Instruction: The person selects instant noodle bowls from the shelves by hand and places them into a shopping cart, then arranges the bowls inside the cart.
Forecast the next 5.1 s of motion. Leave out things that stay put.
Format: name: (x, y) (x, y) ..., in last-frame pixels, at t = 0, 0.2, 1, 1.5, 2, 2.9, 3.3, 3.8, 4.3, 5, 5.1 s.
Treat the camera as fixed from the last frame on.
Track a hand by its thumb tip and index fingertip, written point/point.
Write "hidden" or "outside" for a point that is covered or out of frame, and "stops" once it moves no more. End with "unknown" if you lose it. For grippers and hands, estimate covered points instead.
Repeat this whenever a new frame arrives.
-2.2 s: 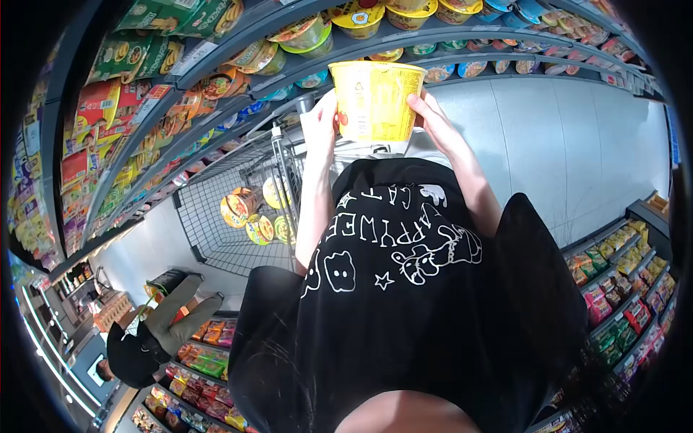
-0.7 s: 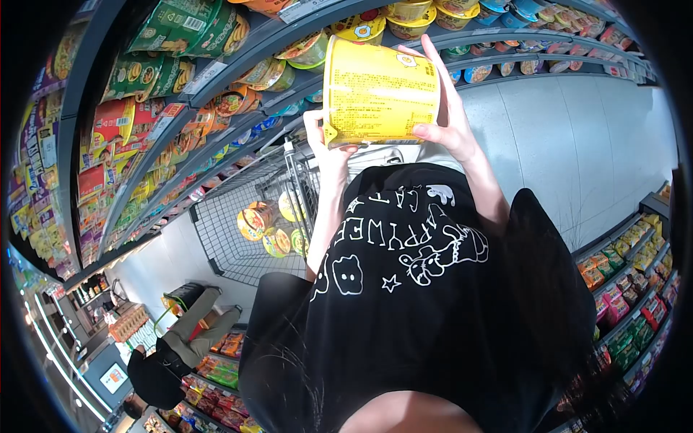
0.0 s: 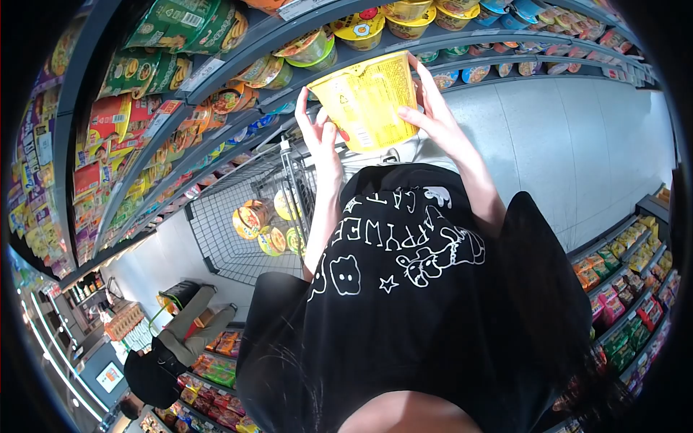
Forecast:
yellow instant noodle bowl: (366, 102) (367, 102) (246, 201) (271, 244) (290, 246) stops
yellow instant noodle bowl: (409, 15) (409, 15) (409, 15) (409, 15) (409, 15) (409, 15) (418, 15) (413, 66) (390, 123) (385, 113) (391, 115)
left hand: (334, 116)/(304, 91) (329, 118)/(312, 94) (260, 219)/(262, 196) (273, 247)/(280, 248) (301, 251)/(307, 249) (388, 156)/(389, 130) (379, 154)/(375, 131) (371, 142)/(358, 111) (397, 168)/(362, 107) (390, 164)/(344, 104) (390, 169)/(345, 102)
right hand: (396, 114)/(409, 59) (397, 116)/(409, 62) (293, 199)/(237, 170) (287, 191)/(271, 173) (283, 190)/(268, 174) (400, 42)/(398, 36) (423, 0)/outside (447, 78)/(438, 67) (439, 142)/(416, 95) (411, 138)/(401, 81) (420, 134)/(404, 87)

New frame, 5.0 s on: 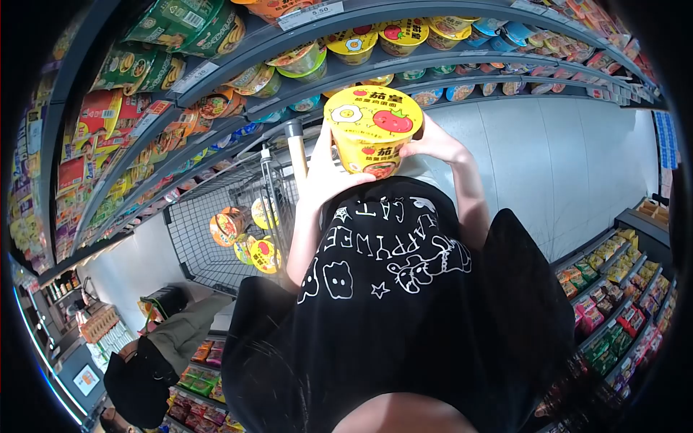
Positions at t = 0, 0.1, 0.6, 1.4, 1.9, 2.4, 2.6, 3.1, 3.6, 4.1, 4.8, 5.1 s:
yellow instant noodle bowl: (372, 130) (378, 132) (387, 147) (366, 134) (372, 134) (390, 135) (389, 135) (391, 137) (284, 181) (217, 248) (256, 261) (256, 268)
left hand: (375, 180)/(333, 119) (375, 185)/(335, 117) (379, 181)/(331, 110) (367, 167)/(336, 116) (378, 170)/(341, 109) (378, 173)/(325, 103) unknown
right hand: (397, 156)/(391, 100) (406, 152)/(394, 106) (438, 132)/(394, 127) (406, 107)/(378, 110) (410, 128)/(379, 121) (414, 123)/(379, 117) (415, 123)/(381, 117) (433, 132)/(405, 111) (339, 210)/(303, 107) (266, 224)/(227, 208) (269, 213)/(256, 201) (264, 214)/(255, 203)

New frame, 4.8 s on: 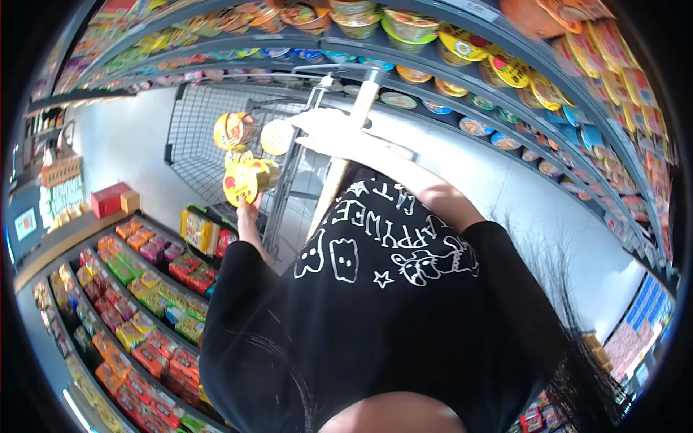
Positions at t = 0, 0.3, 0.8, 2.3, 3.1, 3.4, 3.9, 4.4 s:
yellow instant noodle bowl: (248, 180) (241, 187) (356, 222) stops
wire shopping cart: (238, 146) (238, 146) (253, 140) (363, 177) (387, 191) stops
left hand: (240, 190)/(251, 190) (241, 201)/(249, 210) (311, 119)/(312, 104) (429, 150)/(421, 133) (465, 171)/(470, 161) (472, 173)/(469, 158) (469, 171)/(457, 151) (465, 166)/(465, 156)
right hand: (300, 142)/(293, 124) (297, 140)/(293, 125) (306, 127)/(305, 117) (441, 154)/(439, 149) (652, 154)/(658, 153) (631, 134)/(643, 139) (631, 136)/(641, 138) (596, 146)/(608, 147)

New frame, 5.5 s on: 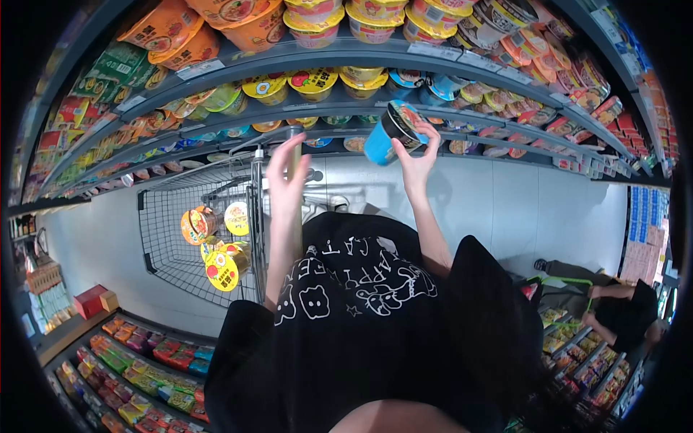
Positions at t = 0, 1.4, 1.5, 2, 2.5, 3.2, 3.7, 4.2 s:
blue and black noodle cup: (394, 133) (362, 171) (362, 171) (360, 175) (358, 176) (357, 177) (341, 186) (230, 234)
left hand: (309, 159)/(305, 140) (351, 166)/(346, 141) (351, 166)/(345, 141) (357, 168)/(336, 132) (352, 166)/(337, 130) (346, 166)/(339, 130) (333, 233)/(315, 158) (244, 264)/(219, 203)
right hand: (398, 140)/(420, 132) (386, 160)/(382, 142) (385, 159)/(381, 142) (377, 164)/(381, 144) (394, 153)/(382, 139) (392, 153)/(376, 141) (361, 213)/(360, 152) (255, 236)/(234, 201)

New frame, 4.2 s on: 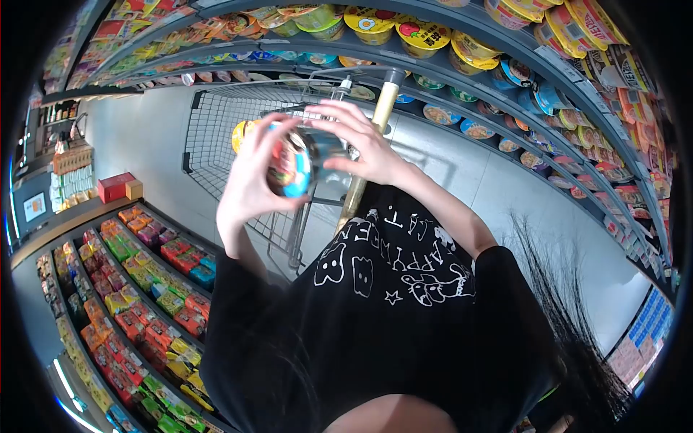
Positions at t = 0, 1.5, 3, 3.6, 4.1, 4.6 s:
blue and black noodle cup: (298, 159) (307, 118) (313, 116) stops
blue and black noodle cup: (547, 97) (547, 97) (476, 130) (440, 143) (449, 148) (451, 151)
left hand: (300, 196)/(297, 121) (318, 118)/(320, 108) (439, 138)/(439, 112) (447, 162)/(436, 102) (443, 144)/(434, 100) (445, 148)/(441, 105)
right hand: (323, 170)/(314, 124) (345, 144)/(336, 132) (494, 144)/(511, 133) (469, 143)/(459, 125) (483, 149)/(459, 132) (488, 152)/(459, 136)

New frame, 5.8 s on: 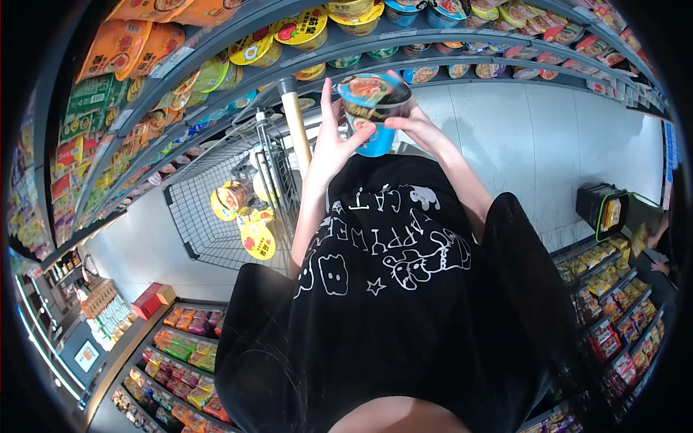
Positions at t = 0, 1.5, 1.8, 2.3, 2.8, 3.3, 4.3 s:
blue and black noodle cup: (371, 111) (235, 170) (246, 166) (251, 160) (251, 164) (247, 161) (239, 167)
left hand: (373, 126)/(331, 82) (243, 160)/(216, 174) (244, 152)/(238, 169) (246, 163)/(245, 167) (248, 178)/(254, 179) (255, 164)/(259, 165) (280, 135)/(272, 128)
right hand: (386, 122)/(390, 75) (337, 205)/(300, 195) unknown

